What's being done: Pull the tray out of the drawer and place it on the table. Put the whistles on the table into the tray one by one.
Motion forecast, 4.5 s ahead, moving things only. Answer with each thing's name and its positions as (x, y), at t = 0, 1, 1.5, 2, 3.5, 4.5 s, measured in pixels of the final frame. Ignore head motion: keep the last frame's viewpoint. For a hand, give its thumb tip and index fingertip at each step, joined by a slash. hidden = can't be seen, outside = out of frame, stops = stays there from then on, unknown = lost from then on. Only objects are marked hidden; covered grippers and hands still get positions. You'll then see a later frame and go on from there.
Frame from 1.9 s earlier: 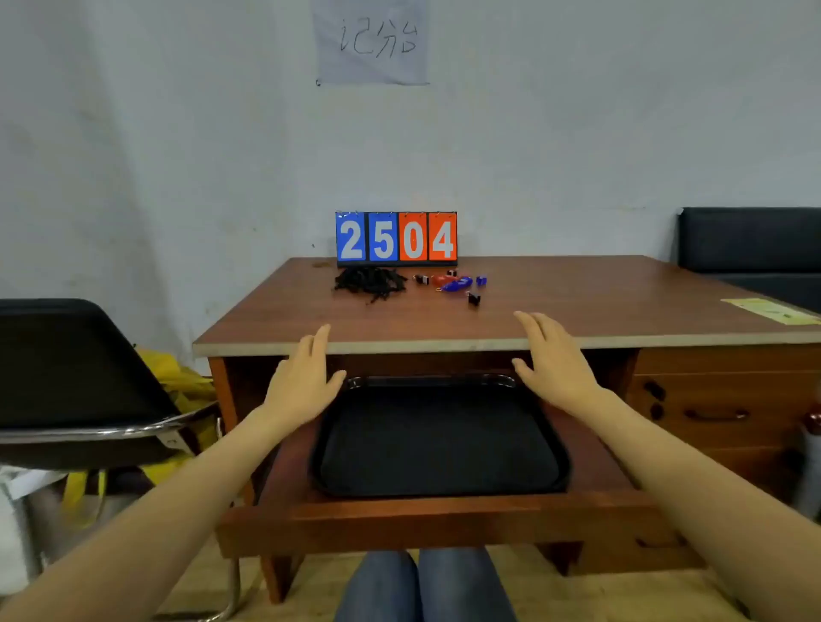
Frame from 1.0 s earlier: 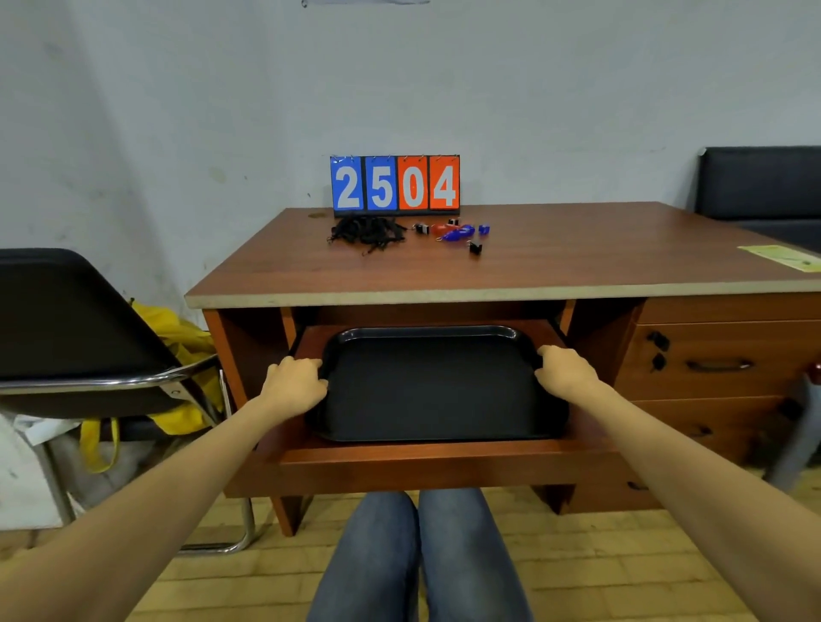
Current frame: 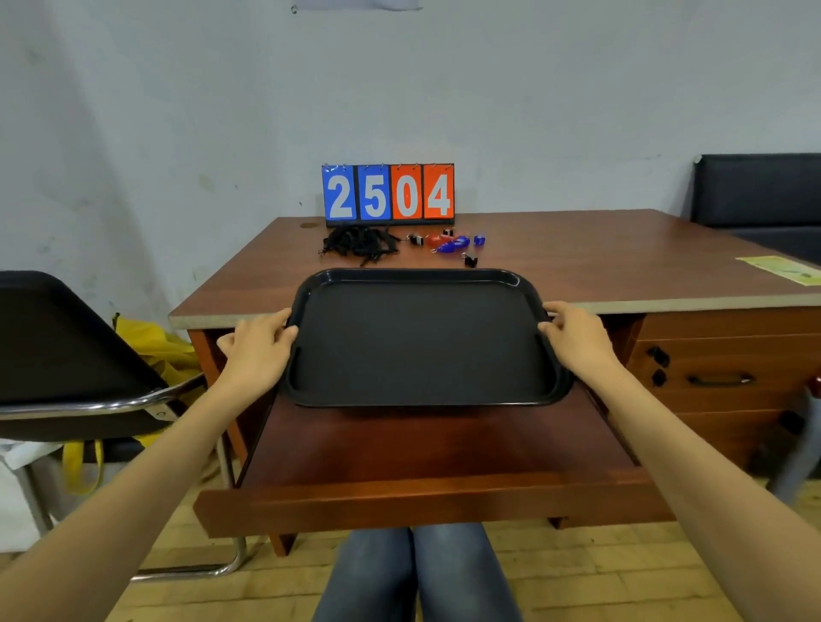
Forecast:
black plastic tray: (425, 337) (414, 278) (413, 278) (412, 285) stops
black whistle: (416, 239) (416, 239) (416, 239) (416, 239) (420, 242) (381, 243)
blue whistle: (448, 247) (448, 247) (448, 247) (448, 247) (443, 247) (417, 226)
left hand: (289, 320)/(295, 306) (319, 266)/(320, 264) (320, 265)/(319, 263) (318, 271)/(315, 267) (423, 242)/(425, 236) (386, 247)/(389, 235)
right hand: (541, 319)/(541, 302) (497, 265)/(493, 268) (491, 264)/(488, 264) (496, 269)/(492, 269) (443, 244)/(445, 236) (415, 222)/(422, 220)

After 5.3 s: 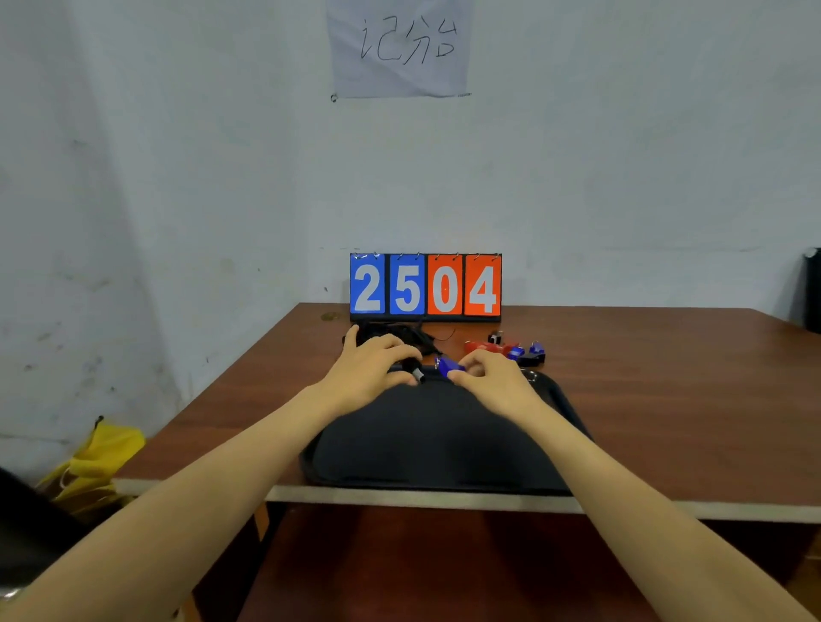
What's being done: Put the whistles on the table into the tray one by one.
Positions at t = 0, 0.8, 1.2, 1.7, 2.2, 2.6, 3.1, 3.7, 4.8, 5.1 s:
black whistle: (412, 369) (397, 359) (401, 349) (380, 386) (367, 386) (367, 386) (364, 383) (350, 386) stops
blue whistle: (449, 368) (439, 364) (442, 357) (432, 365) (419, 370) (413, 376) (400, 354) (382, 360) (380, 365) (383, 370)
left hand: (413, 372)/(419, 350) (411, 371)/(404, 349) (404, 349)/(405, 332) (375, 391)/(389, 382) (374, 391)/(369, 361) (380, 393)/(372, 360) (367, 388)/(368, 365) (364, 391)/(357, 371) (358, 354)/(367, 346) (362, 390)/(358, 369)
right hand: (449, 371)/(456, 364) (439, 366)/(445, 357) (440, 358)/(449, 352) (431, 368)/(441, 361) (417, 372)/(426, 370) (408, 379)/(421, 377) (392, 358)/(409, 356) (376, 370)/(391, 355) (379, 386)/(385, 368) (381, 394)/(388, 376)

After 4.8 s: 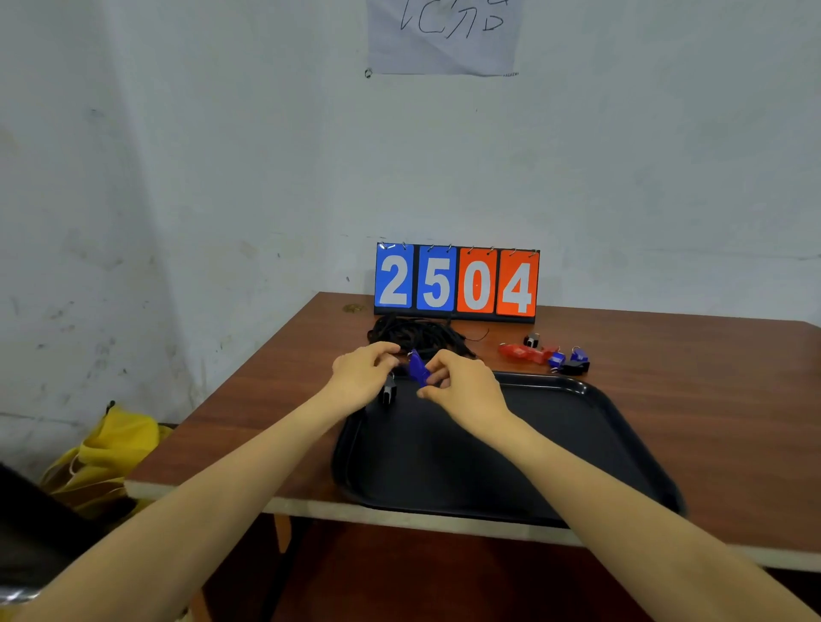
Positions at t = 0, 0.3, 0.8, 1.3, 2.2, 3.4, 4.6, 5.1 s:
blue whistle: (418, 368) (420, 374) (417, 390) (416, 386) (414, 386) (413, 398) stops
red whistle: (512, 350) (512, 350) (512, 350) (512, 350) (512, 350) (512, 350) (490, 340) (497, 355)
red whistle: (534, 355) (534, 355) (534, 355) (534, 355) (534, 355) (534, 355) (521, 344) (544, 310)
left hand: (392, 354)/(401, 345) (395, 394)/(390, 370) (387, 394)/(384, 359) (400, 394)/(396, 366) (395, 394)/(390, 358) (416, 374)/(414, 337) (498, 346)/(484, 337) (503, 362)/(499, 346)
right hand: (416, 391)/(422, 371) (416, 399)/(425, 379) (412, 406)/(428, 381) (407, 396)/(411, 365) (410, 397)/(412, 362) (459, 379)/(461, 350) (518, 342)/(521, 333) (533, 310)/(536, 295)

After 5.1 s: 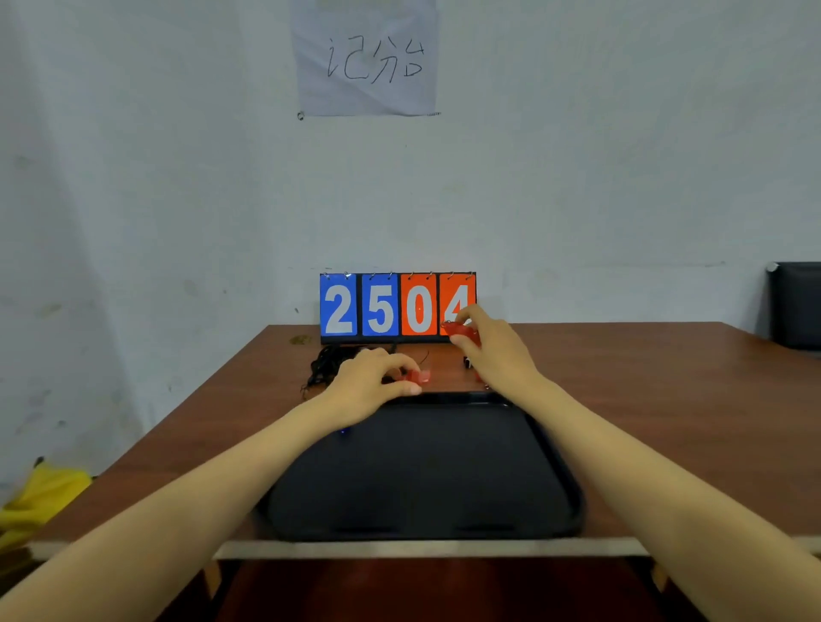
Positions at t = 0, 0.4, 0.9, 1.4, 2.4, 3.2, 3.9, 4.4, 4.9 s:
red whistle: (417, 377) (401, 402) (388, 430) (380, 431) (375, 427) (386, 427) (372, 424) (364, 416) (368, 416)
red whistle: (460, 331) (443, 357) (429, 379) (426, 383) (424, 395) (425, 394) (425, 400) (418, 402) (403, 404)
left hand: (421, 383)/(421, 368) (405, 412)/(407, 386) (385, 428)/(397, 411) (367, 418)/(371, 391) (369, 422)/(378, 414) (378, 422)/(387, 418) (387, 429)/(382, 404) (372, 426)/(373, 399) (375, 426)/(377, 396)
right hand: (449, 332)/(453, 317) (433, 360)/(438, 344) (420, 385)/(422, 368) (416, 390)/(419, 373) (415, 401)/(418, 384) (414, 400)/(419, 384) (416, 404)/(423, 391) (408, 408)/(417, 395) (391, 413)/(404, 393)

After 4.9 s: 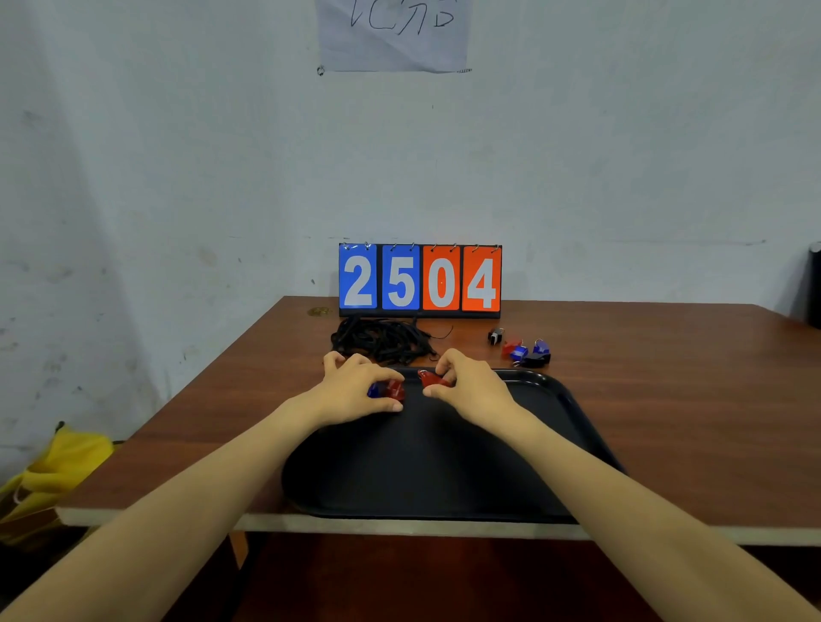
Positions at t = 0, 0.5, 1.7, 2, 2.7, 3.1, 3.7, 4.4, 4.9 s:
red whistle: (434, 380) (430, 374) (421, 386) (418, 387) stops
blue whistle: (520, 353) (520, 353) (520, 353) (520, 353) (520, 353) (520, 353) (520, 353) (524, 353) (507, 316)
black whistle: (535, 360) (535, 360) (535, 360) (535, 360) (535, 360) (535, 360) (535, 360) (546, 360) (572, 333)
left hand: (403, 401)/(404, 371) (426, 365)/(426, 374) (395, 395)/(395, 370) (403, 397)/(403, 373) (394, 397)/(394, 373) (397, 382)/(398, 356) (503, 348)/(499, 337) (523, 354)/(528, 337) (509, 327)/(505, 308)
right hand: (421, 388)/(434, 368) (418, 385)/(431, 362) (407, 398)/(426, 387) (406, 393)/(425, 387) (400, 394)/(419, 389) (426, 392)/(439, 377) (556, 344)/(550, 336) (540, 360)/(537, 348) (576, 336)/(577, 324)

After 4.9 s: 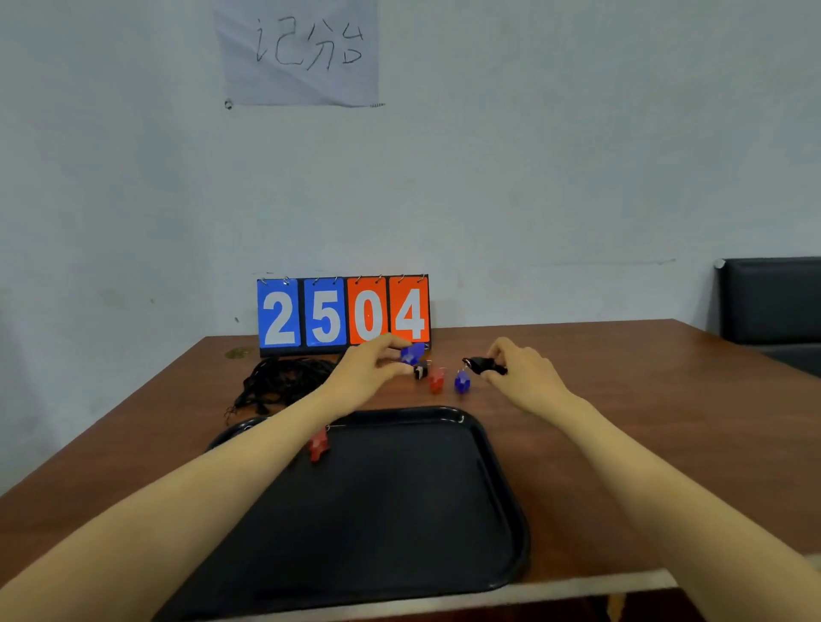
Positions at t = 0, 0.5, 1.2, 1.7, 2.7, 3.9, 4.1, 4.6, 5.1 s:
blue whistle: (413, 353) (343, 402) (352, 451) (346, 446) (339, 439) stops
black whistle: (482, 365) (408, 387) (401, 409) (383, 415) (380, 430) (377, 415) (374, 420) (368, 431) (366, 433)
left hand: (414, 365)/(413, 344) (343, 428)/(336, 402) (362, 468)/(345, 440) (359, 450)/(356, 421) (353, 432)/(354, 390) (315, 441)/(324, 417) (326, 449)/(339, 420) (328, 455)/(343, 425) (328, 456)/(343, 426)
right hand: (485, 369)/(488, 356) (408, 392)/(415, 370) (401, 416)/(409, 393) (383, 422)/(392, 398) (358, 444)/(371, 420) (376, 439)/(380, 419) (371, 441)/(379, 424) (361, 444)/(376, 437) (360, 446)/(372, 441)

